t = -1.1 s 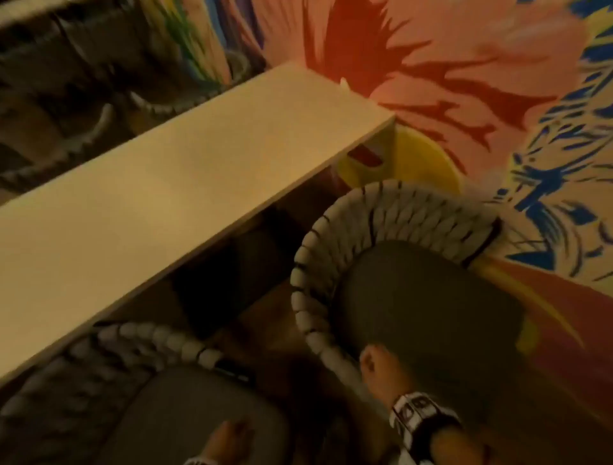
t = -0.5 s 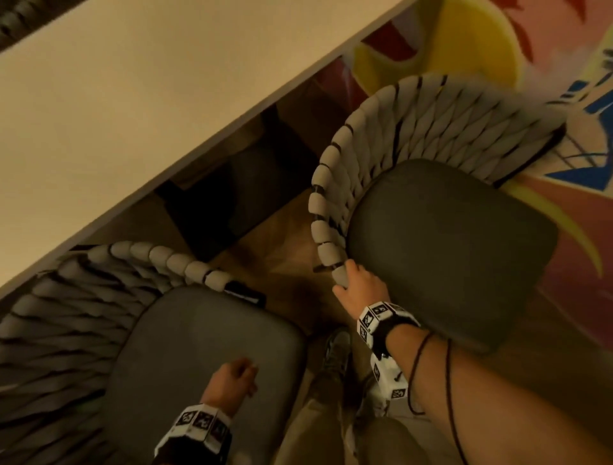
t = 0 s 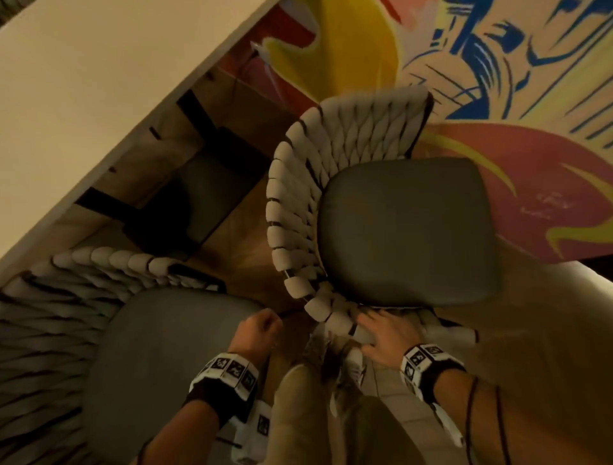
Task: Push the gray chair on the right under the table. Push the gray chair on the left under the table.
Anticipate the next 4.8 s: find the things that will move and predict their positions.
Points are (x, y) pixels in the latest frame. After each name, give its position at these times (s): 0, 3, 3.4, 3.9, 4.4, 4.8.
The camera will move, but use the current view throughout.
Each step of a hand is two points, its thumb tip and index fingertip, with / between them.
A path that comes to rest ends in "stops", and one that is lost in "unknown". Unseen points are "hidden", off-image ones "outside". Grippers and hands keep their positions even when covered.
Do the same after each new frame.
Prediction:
woven chair with gray seat: (374, 216) (328, 203) (331, 191) (336, 176) (296, 241) (296, 241)
left hand: (279, 321)/(282, 330) (257, 265)/(237, 282) (257, 255)/(235, 268) (290, 244)/(274, 262) (265, 265)/(268, 277) outside
right hand: (360, 345)/(354, 316) (438, 221)/(435, 228) (445, 183)/(448, 190) (451, 165)/(452, 171) (391, 163)/(396, 148) (285, 328)/(283, 340)

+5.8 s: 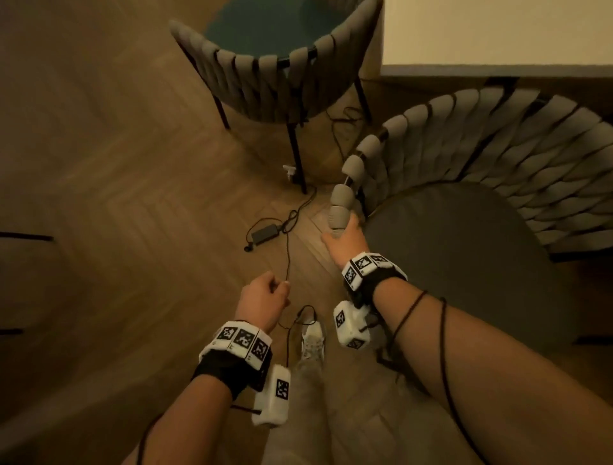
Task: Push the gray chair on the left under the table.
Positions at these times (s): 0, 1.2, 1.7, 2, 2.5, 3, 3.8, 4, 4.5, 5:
woven chair with gray seat: (469, 221) (521, 349) (506, 332) (466, 315) (464, 321) (475, 330) (445, 285) (444, 284) (472, 279) (412, 192)
left hand: (285, 280)/(283, 293) (415, 320)/(403, 310) (447, 256)/(430, 233) (392, 272)/(370, 251) (382, 370)/(344, 352) (390, 271)/(365, 249) (358, 262)/(330, 257) (350, 264)/(324, 255) (389, 267)/(354, 273) (380, 264)/(372, 274)
right hand: (324, 233)/(351, 212) outside outside unknown

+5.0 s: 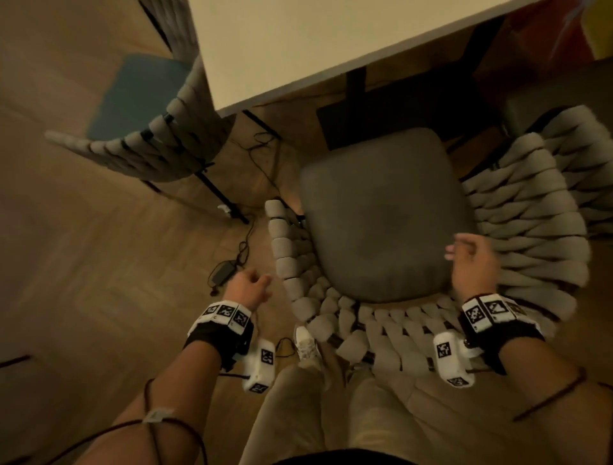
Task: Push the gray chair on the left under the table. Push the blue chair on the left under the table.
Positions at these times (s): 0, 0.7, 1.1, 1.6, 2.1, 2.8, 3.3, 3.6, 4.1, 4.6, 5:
woven chair with blue seat: (153, 110) (153, 110) (153, 110) (163, 102) (157, 123) (192, 127) (202, 131) (204, 137) (212, 139) (218, 152) (223, 160)
left hand: (269, 274)/(266, 285) (95, 215)/(93, 218) (86, 136)/(98, 160) (94, 150)/(77, 166) (50, 156)/(44, 160) (65, 108)/(66, 106) (75, 71)/(82, 73) (84, 56)/(90, 49) (85, 47)/(87, 44) (96, 39)/(105, 33) (109, 30)/(116, 24)
right hand: (460, 243)/(454, 237) (192, 174)/(191, 180) (182, 83)/(209, 85) (185, 83)/(206, 86) (146, 137)/(167, 144) (124, 149)/(142, 163) (96, 142)/(111, 155) (81, 138)/(91, 157) (90, 134)/(96, 162) (77, 145)/(82, 167) (70, 142)/(72, 163)

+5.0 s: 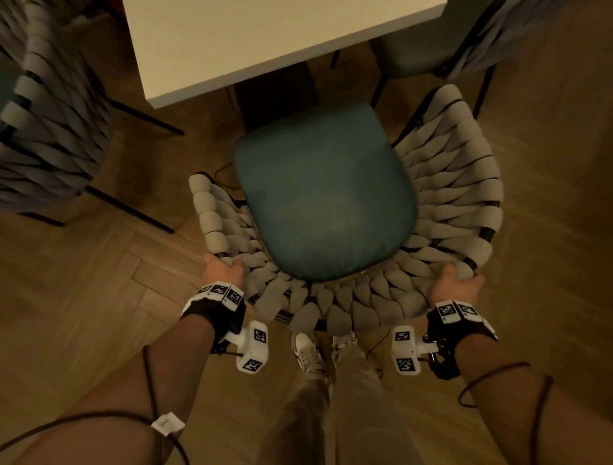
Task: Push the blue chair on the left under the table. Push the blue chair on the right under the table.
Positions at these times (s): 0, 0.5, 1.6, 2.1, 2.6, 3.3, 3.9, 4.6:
woven chair with blue seat: (340, 211) (278, 189) stops
woven chair with blue seat: (43, 115) (43, 115) (43, 115) hidden hidden outside outside outside
left hand: (237, 260)/(218, 260) (206, 247)/(203, 250) unknown
right hand: (452, 268)/(475, 272) (409, 242)/(433, 224) unknown

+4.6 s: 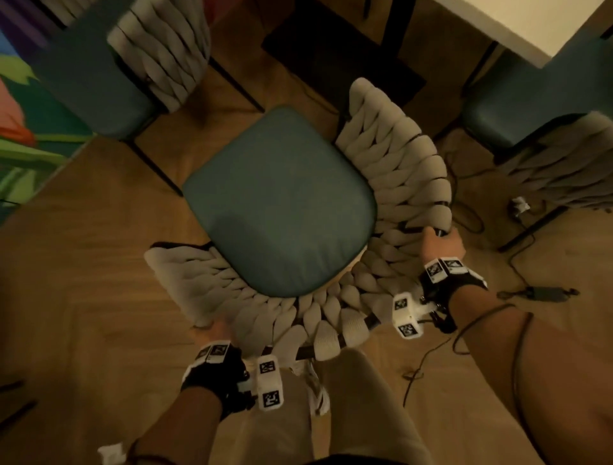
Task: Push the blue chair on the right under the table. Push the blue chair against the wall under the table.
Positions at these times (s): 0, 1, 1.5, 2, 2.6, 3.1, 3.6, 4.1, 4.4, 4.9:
woven chair with blue seat: (302, 221) (290, 197) (278, 185) (269, 169) (266, 164) (264, 160) (270, 141) stops
woven chair with blue seat: (115, 62) (115, 62) (115, 62) (115, 62) (115, 62) (115, 62) (115, 62) outside outside (35, 22)
right hand: (431, 230)/(440, 232) (356, 275)/(375, 286) (376, 228)/(394, 254) (339, 233)/(349, 259) (301, 240)/(310, 266) (289, 238)/(299, 264) (211, 151)/(200, 146) (201, 92)/(195, 95) (195, 94)/(186, 95) (112, 93)/(110, 101)

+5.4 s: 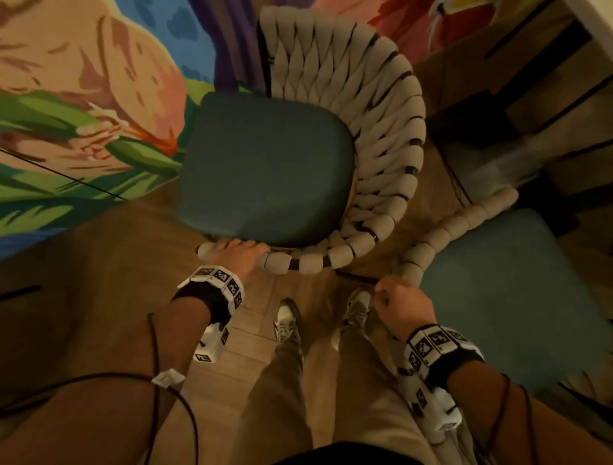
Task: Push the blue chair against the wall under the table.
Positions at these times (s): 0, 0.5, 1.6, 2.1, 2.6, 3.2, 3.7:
woven chair with blue seat: (297, 158) (287, 168) (295, 184) (295, 183) (308, 175) (311, 173) (311, 164)
left hand: (256, 264)/(269, 245) (222, 274)/(207, 259) (183, 225)/(162, 227) (258, 267)/(261, 270) (225, 223)/(218, 229) (236, 253)/(248, 231) (212, 216)/(233, 200)
right hand: (377, 291)/(378, 293) (382, 215)/(397, 207) (315, 273)/(322, 287) (323, 279)/(342, 257) (279, 260)/(303, 253) (305, 267)/(310, 250) (278, 243)/(283, 237)

